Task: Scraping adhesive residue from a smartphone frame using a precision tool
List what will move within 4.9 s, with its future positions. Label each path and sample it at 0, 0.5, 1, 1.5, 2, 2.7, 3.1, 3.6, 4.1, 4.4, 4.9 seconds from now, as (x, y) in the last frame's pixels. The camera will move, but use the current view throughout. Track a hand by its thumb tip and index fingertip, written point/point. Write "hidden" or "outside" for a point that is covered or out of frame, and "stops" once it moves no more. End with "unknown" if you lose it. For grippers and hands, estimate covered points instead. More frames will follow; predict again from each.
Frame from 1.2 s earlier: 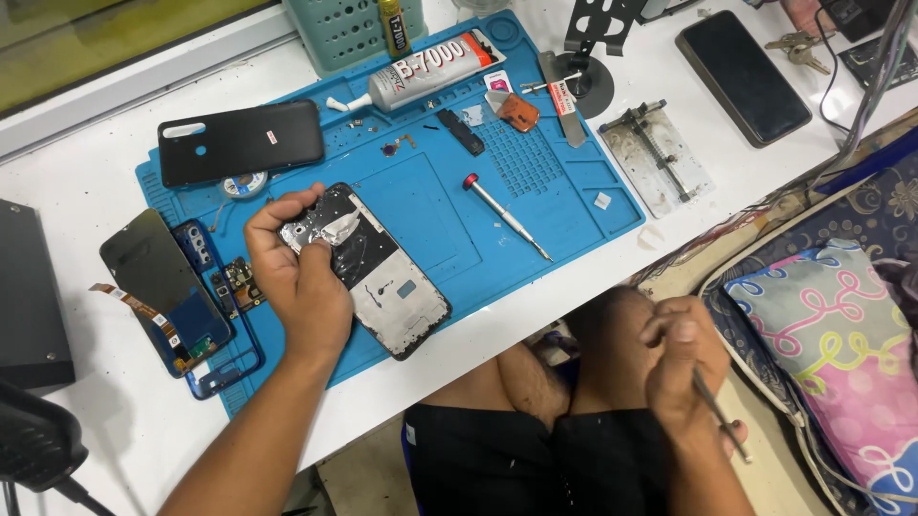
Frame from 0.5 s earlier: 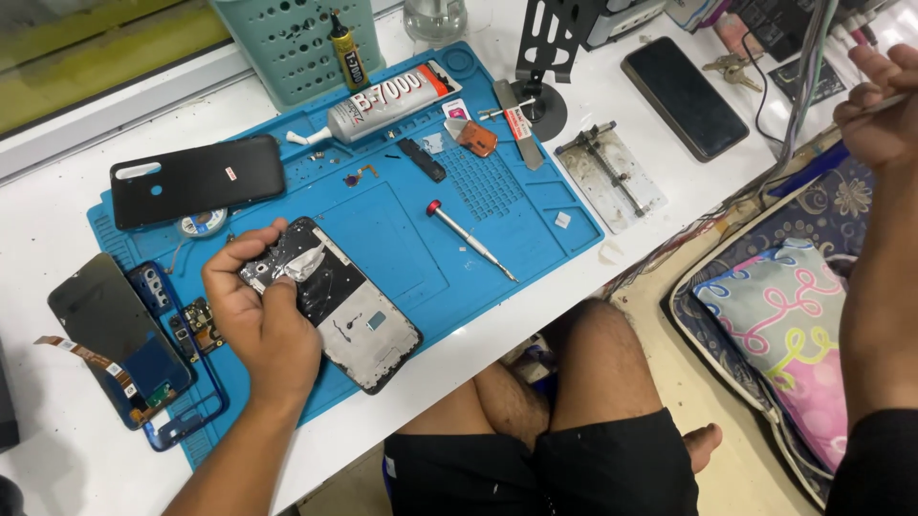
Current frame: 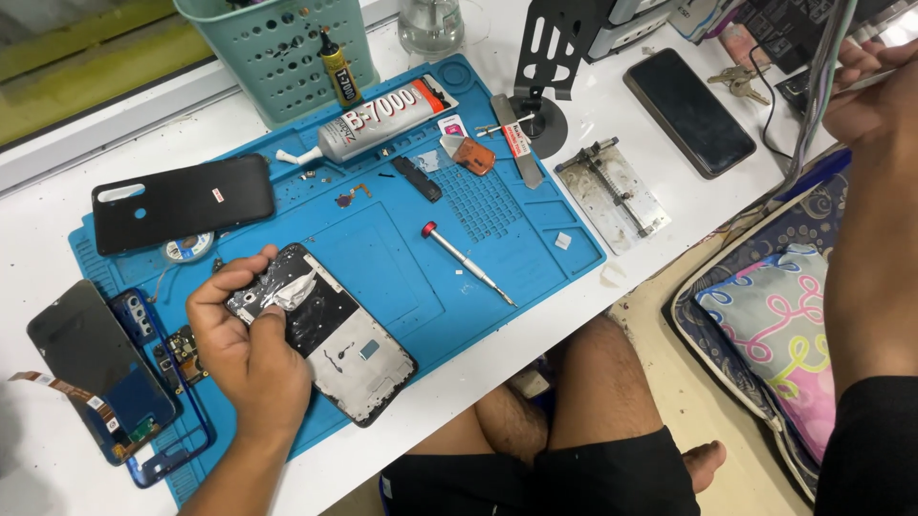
black and silver smartphone frame: (326, 334) (325, 337) (326, 334) (315, 333) (301, 337) (313, 334) (295, 336) (296, 338) (297, 338) (303, 329) (306, 326)
metal tweezers: (865, 82) (869, 86) (884, 118) (749, 356) (603, 369) (458, 462) (440, 461) (417, 462) (418, 463) (405, 475) (388, 477)
left hand: (273, 312)/(247, 279) (271, 315)/(250, 282) (270, 311)/(248, 279) (262, 309)/(240, 274) (254, 308)/(232, 281) (244, 285)/(237, 261) (195, 297)/(223, 305) (197, 301)/(222, 322) (193, 301)/(224, 317) (203, 292)/(239, 294) (208, 289)/(242, 285)
right hand: (873, 54)/(880, 60) (884, 60)/(878, 61) (908, 80)/(889, 59) (746, 331)/(731, 298) (590, 379)/(592, 349) (402, 446)/(405, 433) (395, 447)/(398, 436) (376, 445)/(388, 449) (377, 447)/(389, 451) (371, 458)/(379, 459) (357, 455)/(371, 461)

